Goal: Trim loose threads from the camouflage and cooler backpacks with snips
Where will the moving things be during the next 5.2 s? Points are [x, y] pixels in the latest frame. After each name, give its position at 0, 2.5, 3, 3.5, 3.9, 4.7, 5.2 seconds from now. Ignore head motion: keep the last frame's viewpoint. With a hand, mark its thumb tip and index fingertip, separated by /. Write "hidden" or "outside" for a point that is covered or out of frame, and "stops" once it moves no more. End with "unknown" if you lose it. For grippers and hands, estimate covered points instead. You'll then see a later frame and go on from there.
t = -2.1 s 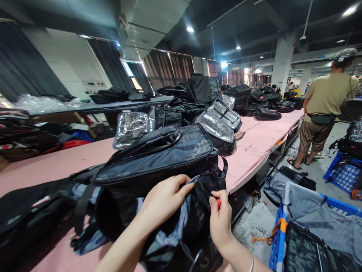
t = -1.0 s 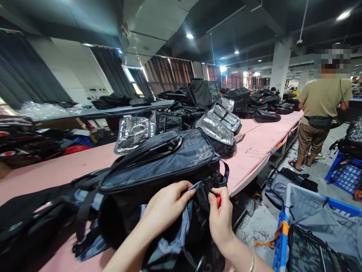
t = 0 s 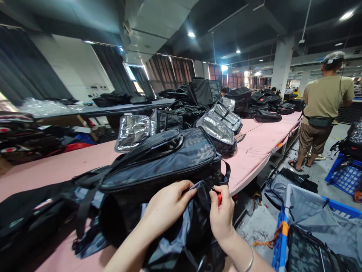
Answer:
camouflage backpack: [165, 196] [123, 209] [142, 228] outside outside outside outside
red-handled thread snips: [218, 197] [190, 261] outside outside outside outside outside
left hand: [195, 188]/[196, 192] [134, 261]/[141, 241] outside outside outside outside outside
right hand: [215, 192]/[213, 191] [171, 258]/[173, 257] unknown

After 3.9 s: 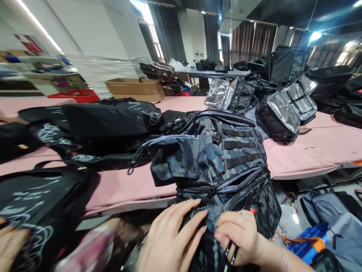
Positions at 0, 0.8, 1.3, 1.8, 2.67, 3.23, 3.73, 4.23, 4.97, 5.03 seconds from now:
camouflage backpack: [221, 181] [223, 185] [221, 186] [221, 187] [220, 191] [242, 178] [256, 155] [260, 149] [266, 154] [262, 155]
red-handled thread snips: [232, 250] [243, 205] [269, 209] [265, 208] [226, 213] [291, 184] [335, 231] outside [338, 186] [337, 186]
left hand: [199, 230]/[206, 215] [205, 219]/[209, 213] [200, 223]/[204, 222] [199, 224]/[203, 221] unknown
right hand: [221, 235]/[218, 240] [239, 210]/[234, 200] [232, 214]/[230, 223] [224, 216]/[224, 221] [223, 222]/[220, 211] [286, 182]/[283, 182] [318, 216]/[316, 207] [347, 223]/[330, 237] [333, 177]/[326, 183] [332, 177]/[325, 184]

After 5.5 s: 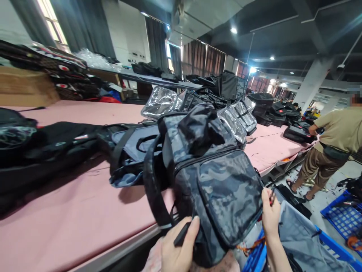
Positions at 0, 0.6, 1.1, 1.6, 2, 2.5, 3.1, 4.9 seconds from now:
camouflage backpack: [206, 178] [162, 189] [197, 178] [209, 177] [206, 176] [205, 176] [206, 176] [187, 200]
red-handled thread snips: [272, 198] [246, 222] [262, 230] [247, 248] [243, 245] [241, 241] [241, 244] [246, 234]
left hand: [198, 222]/[197, 238] [230, 225]/[226, 234] [235, 223]/[227, 237] [240, 221]/[232, 234] [235, 222]/[229, 234] [234, 225]/[227, 235] [234, 225]/[228, 235] outside
right hand: [265, 194]/[260, 196] [241, 217]/[236, 219] [258, 226]/[258, 229] [243, 247]/[242, 243] [240, 241]/[237, 240] [239, 238]/[236, 237] [239, 241]/[236, 240] [240, 230]/[243, 224]

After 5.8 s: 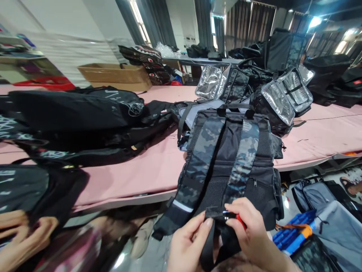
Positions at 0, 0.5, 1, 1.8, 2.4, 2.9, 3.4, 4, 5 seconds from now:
red-handled thread snips: [234, 216] [228, 212] [236, 214] [228, 210] [235, 211] [242, 214] [236, 214] [237, 214] [232, 216]
left hand: [212, 221]/[216, 211] [215, 224]/[219, 215] [212, 218]/[215, 210] [216, 220]/[217, 214] [223, 224]/[223, 216] [214, 220]/[210, 217] [217, 225]/[216, 221] [217, 224]/[216, 222] [190, 239]/[194, 243]
right hand: [232, 220]/[225, 210] [237, 216]/[228, 213] [236, 216]/[230, 208] [238, 216]/[229, 213] [226, 210]/[229, 222] [239, 216]/[234, 209] [237, 217]/[231, 213] [241, 215]/[236, 215] [226, 224]/[221, 219]

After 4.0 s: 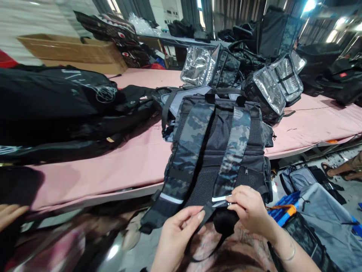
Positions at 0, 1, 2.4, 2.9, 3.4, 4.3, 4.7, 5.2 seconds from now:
red-handled thread snips: [227, 202] [222, 206] [197, 198] [205, 202] [202, 208] [217, 206] [222, 201] [244, 196]
left hand: [206, 214]/[205, 212] [178, 231]/[183, 233] unknown
right hand: [231, 203]/[226, 204] [216, 213]/[211, 209] [188, 202]/[186, 199] [192, 206]/[200, 213] [200, 212]/[194, 209] [202, 214]/[207, 217] [216, 206]/[211, 199] [239, 197]/[237, 193]

